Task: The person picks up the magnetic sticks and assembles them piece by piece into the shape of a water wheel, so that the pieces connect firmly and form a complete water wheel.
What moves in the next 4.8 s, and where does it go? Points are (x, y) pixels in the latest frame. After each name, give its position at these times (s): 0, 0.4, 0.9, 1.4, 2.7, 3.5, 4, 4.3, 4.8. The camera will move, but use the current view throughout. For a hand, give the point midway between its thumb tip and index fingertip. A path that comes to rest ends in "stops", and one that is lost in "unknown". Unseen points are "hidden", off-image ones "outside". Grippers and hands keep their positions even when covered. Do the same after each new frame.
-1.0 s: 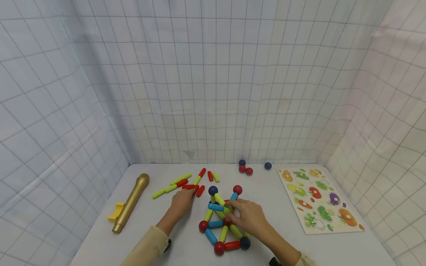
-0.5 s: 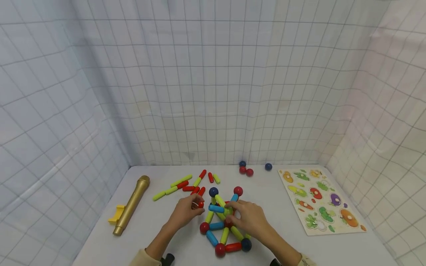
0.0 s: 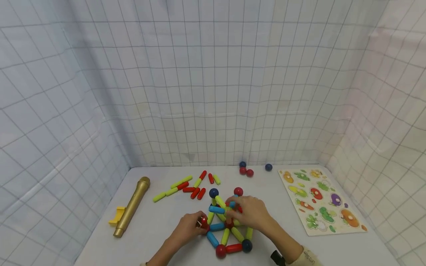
red magnetic stick: (203, 221) (204, 222) (204, 222) (204, 222) (203, 221) (207, 198) stops
red magnetic ball: (250, 173) (250, 172) (251, 178) (220, 185) (201, 213) (207, 191) stops
red magnetic stick: (195, 194) (195, 194) (195, 194) (195, 194) (195, 194) hidden hidden (186, 200) (209, 202)
left hand: (201, 226) (200, 228) (200, 227) (201, 226) (196, 225) (196, 196) (184, 202) (183, 202) (200, 202)
right hand: (221, 205) (240, 171) (242, 179) (211, 185) (212, 215) (215, 208) stops

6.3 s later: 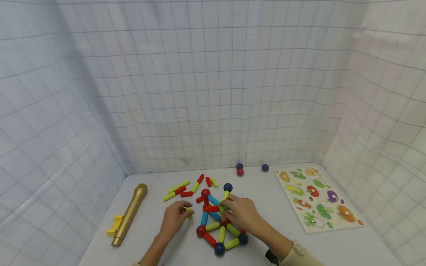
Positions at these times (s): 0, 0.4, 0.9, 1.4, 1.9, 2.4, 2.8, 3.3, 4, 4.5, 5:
lime green magnetic stick: (189, 213) (200, 221) (200, 222) (200, 223) (200, 222) (200, 222) (201, 223) (201, 225) (195, 224) stops
red magnetic ball: (240, 173) (240, 173) (240, 173) (239, 174) (240, 180) (214, 184) (200, 211) (198, 217) (193, 216) stops
left hand: (185, 209) (197, 219) (197, 229) (197, 229) (197, 229) (197, 229) (197, 227) (196, 227) (190, 230) (189, 230) (195, 196)
right hand: (215, 210) (215, 210) (223, 178) (232, 175) (231, 181) (207, 186) (192, 213) (191, 218) (233, 215) (233, 214) (209, 214)

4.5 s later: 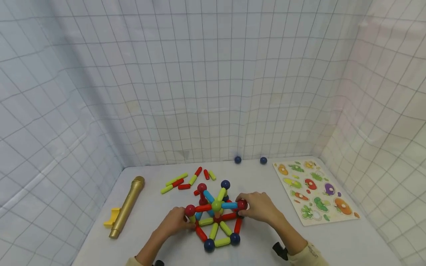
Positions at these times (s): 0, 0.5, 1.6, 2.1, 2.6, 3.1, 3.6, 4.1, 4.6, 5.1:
red magnetic ball: (202, 188) (202, 188) (201, 188) (202, 188) (202, 187) (202, 188) (202, 188) (202, 189) (200, 195) (198, 201)
red magnetic stick: (197, 193) hidden (192, 200) (196, 198) stops
lime green magnetic stick: (166, 189) (166, 189) (166, 189) (166, 189) (174, 183) (182, 176) (190, 170) (211, 176) (218, 184) (215, 186)
left hand: (186, 223) (193, 190) (188, 189) (188, 184) (166, 186) (161, 187) (186, 171) (205, 175) (211, 184) (208, 186)
right hand: (230, 208) (206, 208) stops

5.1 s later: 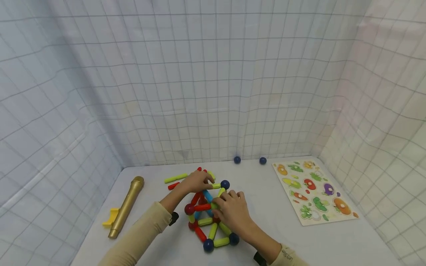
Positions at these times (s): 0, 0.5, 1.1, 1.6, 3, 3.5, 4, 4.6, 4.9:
red magnetic ball: (198, 201) (196, 207) (199, 214) (199, 213) (199, 213) (199, 213) (202, 220) (234, 223) (234, 223)
red magnetic stick: (202, 208) (218, 214) (223, 214) (222, 215) (222, 215) (222, 215) (224, 215) hidden hidden
lime green magnetic stick: (192, 219) (217, 235) (224, 236) (225, 237) (225, 236) (224, 237) hidden hidden hidden
red magnetic ball: (190, 209) (214, 226) (223, 228) (223, 229) (223, 228) (222, 229) (230, 229) hidden hidden
red magnetic stick: (196, 199) (204, 216) (210, 220) (210, 220) (211, 220) (210, 221) (216, 224) hidden hidden
lime green magnetic stick: (214, 186) (202, 193) (200, 200) (201, 200) (201, 200) (201, 200) (200, 206) (221, 222) (221, 222)
red magnetic stick: hidden hidden (187, 186) (187, 187) (216, 183) (217, 183) (210, 194) (201, 209) (201, 209)
left hand: (207, 186) (196, 194) (181, 187) (180, 187) (211, 182) (217, 182) (208, 183) (191, 198) (197, 197)
right hand: (206, 206) (215, 203) (213, 199) (213, 200) (213, 200) (213, 200) (213, 201) (216, 198) (216, 198)

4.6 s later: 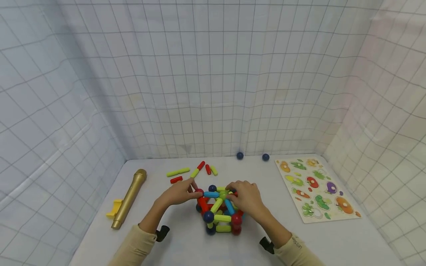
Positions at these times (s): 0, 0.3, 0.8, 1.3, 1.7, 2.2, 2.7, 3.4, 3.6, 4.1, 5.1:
magnetic water wheel assembly: (222, 208) (222, 208) (222, 208) (224, 207) (223, 208) (222, 198) (221, 190) (221, 189) (221, 192) (221, 204) (221, 204)
red magnetic ball: (236, 219) (236, 220) (236, 219) (236, 218) (236, 218) (234, 218) (234, 212) (232, 214) (233, 219) (236, 233) (236, 234)
red magnetic stick: hidden hidden hidden (237, 195) (237, 195) (234, 193) (235, 188) (234, 190) (235, 196) (235, 214) (235, 215)
lime green magnetic stick: hidden hidden hidden hidden hidden hidden hidden hidden (244, 189) (246, 201) hidden
red magnetic ball: hidden hidden hidden (250, 196) (249, 197) (247, 194) (247, 189) (247, 192) (248, 197) (248, 213) hidden
red magnetic stick: hidden hidden hidden (244, 207) (243, 207) (240, 206) (241, 200) (240, 203) (240, 208) (242, 223) (242, 224)
lime green magnetic stick: (223, 218) (223, 218) (222, 217) (223, 216) (222, 217) (220, 216) (221, 211) (220, 213) (220, 218) (222, 233) (222, 234)
red magnetic stick: (203, 204) (204, 205) (204, 204) (203, 203) (204, 203) (201, 201) (202, 197) (201, 199) (200, 205) (202, 225) (202, 227)
left hand: (193, 194) (199, 193) (201, 191) (191, 198) (193, 201) (192, 190) (192, 182) (193, 178) (193, 180) (192, 185) (206, 170)
right hand: (219, 194) (219, 194) (220, 193) (238, 189) (235, 200) (233, 190) (232, 182) (231, 177) (231, 178) (232, 183) unknown

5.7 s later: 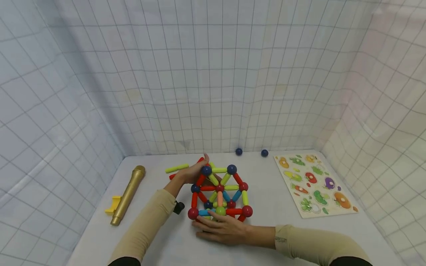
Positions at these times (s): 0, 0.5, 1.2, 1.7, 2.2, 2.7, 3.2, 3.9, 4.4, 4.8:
left hand: (207, 168) (208, 169) (208, 176) (194, 169) (182, 184) (192, 187) (207, 220) (190, 188) (192, 187) (194, 185)

